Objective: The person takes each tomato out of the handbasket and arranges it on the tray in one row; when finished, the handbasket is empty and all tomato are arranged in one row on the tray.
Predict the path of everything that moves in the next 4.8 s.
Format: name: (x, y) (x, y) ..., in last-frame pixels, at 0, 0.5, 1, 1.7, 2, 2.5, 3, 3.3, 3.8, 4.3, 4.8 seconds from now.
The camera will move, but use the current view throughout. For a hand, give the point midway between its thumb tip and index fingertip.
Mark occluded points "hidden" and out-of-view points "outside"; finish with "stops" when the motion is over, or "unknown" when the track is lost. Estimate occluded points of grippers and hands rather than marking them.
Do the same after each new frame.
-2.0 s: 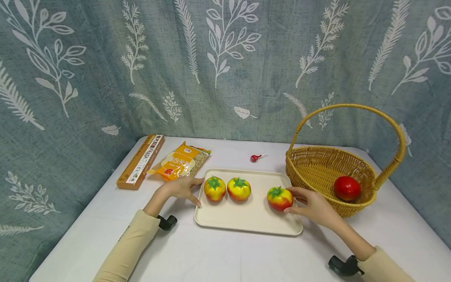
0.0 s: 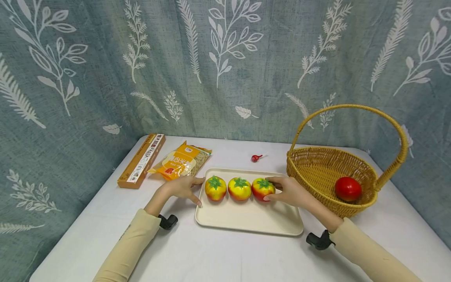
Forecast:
right hand: (269, 187) (268, 187) (269, 187) (284, 180) (294, 175) (312, 170) (329, 169) (335, 171) (343, 177) (348, 181) (344, 180)

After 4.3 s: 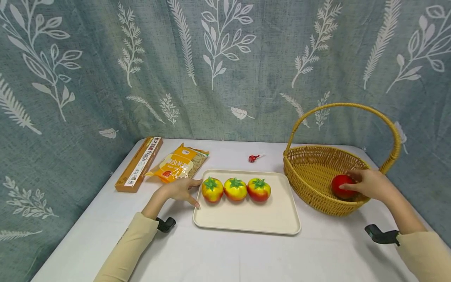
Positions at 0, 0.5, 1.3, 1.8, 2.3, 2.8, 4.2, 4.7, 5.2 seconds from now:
red and yellow tomato: (344, 186) (340, 186) (327, 187) (324, 186) (323, 185) (323, 186) (324, 187) (321, 176) (322, 164)
right hand: (343, 178) (339, 178) (324, 180) (325, 181) (328, 176) (319, 166) (321, 181) (323, 168) (329, 158)

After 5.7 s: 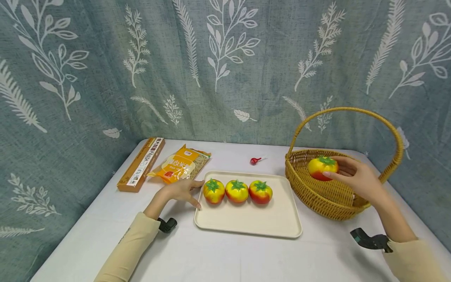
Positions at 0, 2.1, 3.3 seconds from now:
red and yellow tomato: (323, 168) (286, 200) (285, 197)
right hand: (331, 164) (290, 195) (292, 193)

